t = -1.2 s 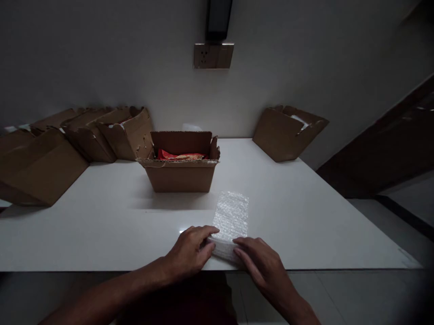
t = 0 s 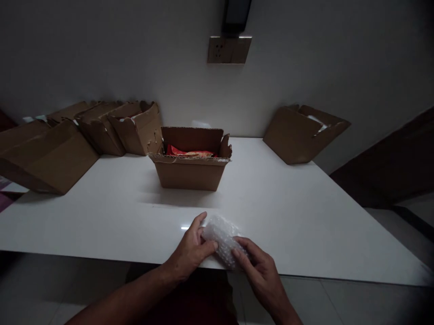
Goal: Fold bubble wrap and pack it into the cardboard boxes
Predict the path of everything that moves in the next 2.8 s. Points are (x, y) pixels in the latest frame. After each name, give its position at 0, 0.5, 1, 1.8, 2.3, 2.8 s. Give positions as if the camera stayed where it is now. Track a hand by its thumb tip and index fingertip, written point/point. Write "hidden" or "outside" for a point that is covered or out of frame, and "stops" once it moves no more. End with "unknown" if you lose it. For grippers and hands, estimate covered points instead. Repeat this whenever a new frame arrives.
cardboard box with red snack packets: (191, 161) (191, 161) (192, 160) (193, 159) (193, 160) (234, 145)
bubble wrap sheet: (223, 240) (231, 239) (240, 143) (190, 158) (192, 154) (227, 135)
left hand: (216, 242)/(205, 213) (202, 216)/(200, 188) (165, 175)/(176, 172) (167, 159)/(175, 152) (156, 170)/(144, 150) (202, 153)/(196, 146)
right hand: (234, 247)/(228, 243) (235, 237)/(229, 231) (254, 143)/(248, 139) (194, 157)/(185, 155) (245, 158)/(243, 153) (247, 160)/(249, 151)

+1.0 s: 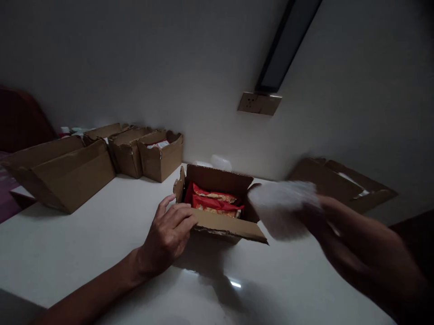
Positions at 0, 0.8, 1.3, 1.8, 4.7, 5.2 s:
cardboard box with red snack packets: (217, 209) (217, 206) (215, 206) (265, 200) hidden hidden
bubble wrap sheet: (283, 209) (211, 201) (215, 199) (261, 190) hidden hidden
left hand: (187, 224)/(200, 224) (191, 205)/(202, 200) (174, 210)/(166, 185) (229, 203)/(220, 191) (172, 230)/(178, 217) (171, 150)/(170, 142)
right hand: (310, 221)/(296, 209) (216, 201)/(205, 195) (284, 224)/(278, 214) (284, 225)/(282, 209) unknown

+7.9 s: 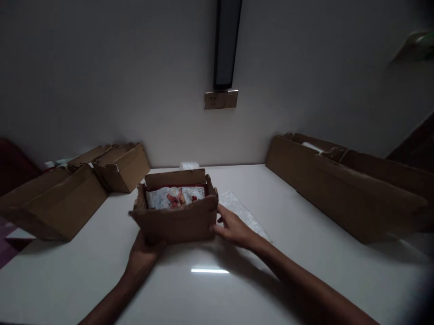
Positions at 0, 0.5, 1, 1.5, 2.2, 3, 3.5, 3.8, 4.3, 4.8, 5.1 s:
cardboard box with white and blue snack bags: (176, 209) (181, 193) (181, 193) (181, 193) (181, 193) (181, 193) (185, 192) (185, 190) (184, 189) (183, 192) (193, 185)
bubble wrap sheet: (244, 215) (237, 217) (228, 260) (228, 259) (221, 294) (231, 300) (238, 179) (184, 178) (183, 187) (183, 187) hidden
left hand: (162, 234)/(153, 223) (161, 231)/(154, 218) (225, 295)/(224, 252) (215, 264)/(212, 238) (207, 304)/(215, 274) (213, 289)/(221, 250) (165, 205)/(174, 202) (166, 202)/(174, 199) (168, 192)/(171, 183) (158, 203)/(154, 194) (175, 194)/(173, 190)
right hand: (210, 224)/(204, 198) (264, 242)/(250, 232) (244, 280)/(236, 278) (251, 295)/(237, 285) (240, 300)/(227, 285) (238, 297)/(230, 278) (236, 182)/(239, 180) (189, 177)/(188, 179) (186, 185)/(183, 189) (213, 205)/(212, 188) (215, 199)/(215, 185)

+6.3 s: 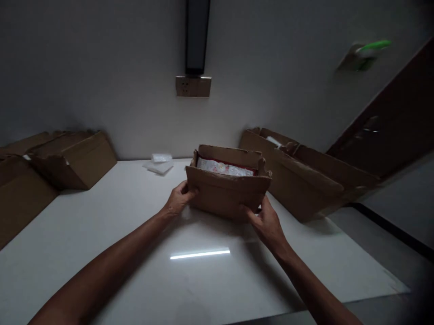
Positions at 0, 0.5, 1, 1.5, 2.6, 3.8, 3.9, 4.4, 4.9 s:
cardboard box with white and blue snack bags: (227, 183) (240, 171) (241, 156) stops
cardboard box with white and purple tissue packs: (76, 162) (76, 162) (76, 162) (76, 162) (108, 196) (163, 196) (163, 196) (152, 202) (144, 202)
bubble wrap sheet: (161, 158) (161, 158) (161, 158) (161, 158) (161, 158) (159, 157) (164, 157) (176, 169) (197, 190)
left hand: (200, 190)/(198, 180) (225, 181)/(219, 172) (236, 182)/(233, 175) (223, 238)/(225, 219) (48, 208)/(60, 198) (119, 231)/(124, 212) (119, 230)/(123, 212) (117, 231)/(118, 216) (122, 228)/(119, 218)
right hand: (243, 203)/(248, 187) (245, 201)/(255, 186) (243, 189)/(243, 182) (231, 197)/(231, 193) (172, 229)/(171, 210) (158, 154)/(160, 150) (163, 148)/(165, 146) (209, 207)/(202, 206) (177, 214)/(177, 201)

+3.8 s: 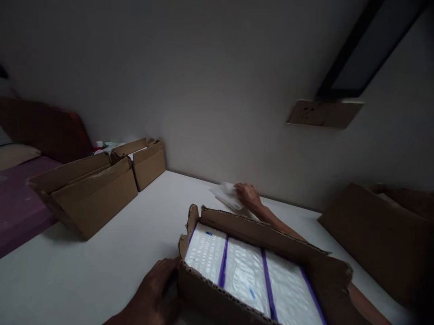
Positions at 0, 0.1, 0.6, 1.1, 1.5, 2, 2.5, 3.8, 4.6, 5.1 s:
cardboard box with white and purple tissue packs: (254, 275) (256, 277) (241, 283) (249, 305) (253, 280) stops
bubble wrap sheet: (233, 191) (238, 193) (267, 226) (352, 321) (352, 321) outside outside outside outside hidden
left hand: (179, 293)/(190, 266) (179, 292)/(190, 266) (178, 296)/(182, 267) (188, 300)/(182, 270) (183, 289)/(183, 269) outside outside unknown
right hand: (232, 188)/(233, 183) (239, 183)/(241, 180) outside outside/(286, 304) outside unknown

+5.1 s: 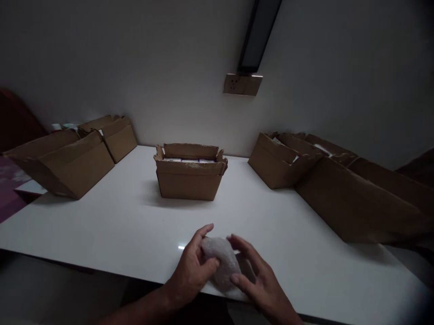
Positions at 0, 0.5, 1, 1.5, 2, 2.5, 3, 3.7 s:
cardboard box with white and purple tissue packs: (191, 173) (191, 173) (191, 170) (191, 171) (191, 171) (205, 170) (200, 165) (344, 222)
bubble wrap sheet: (221, 262) (252, 178) (189, 165) (183, 165) (187, 160) (204, 158) (200, 153) (351, 206)
left hand: (218, 260)/(213, 226) (165, 172)/(169, 151) (165, 175)/(169, 158) (165, 173)/(165, 156) (156, 176)/(147, 159) (185, 170)/(181, 162) (174, 169)/(169, 161) (298, 206)/(282, 193)
right hand: (230, 267)/(227, 242) (257, 185)/(253, 176) (193, 162)/(188, 163) (193, 163)/(184, 161) (228, 148)/(223, 151) (223, 178)/(225, 169) (221, 178)/(223, 166) (353, 266)/(386, 255)

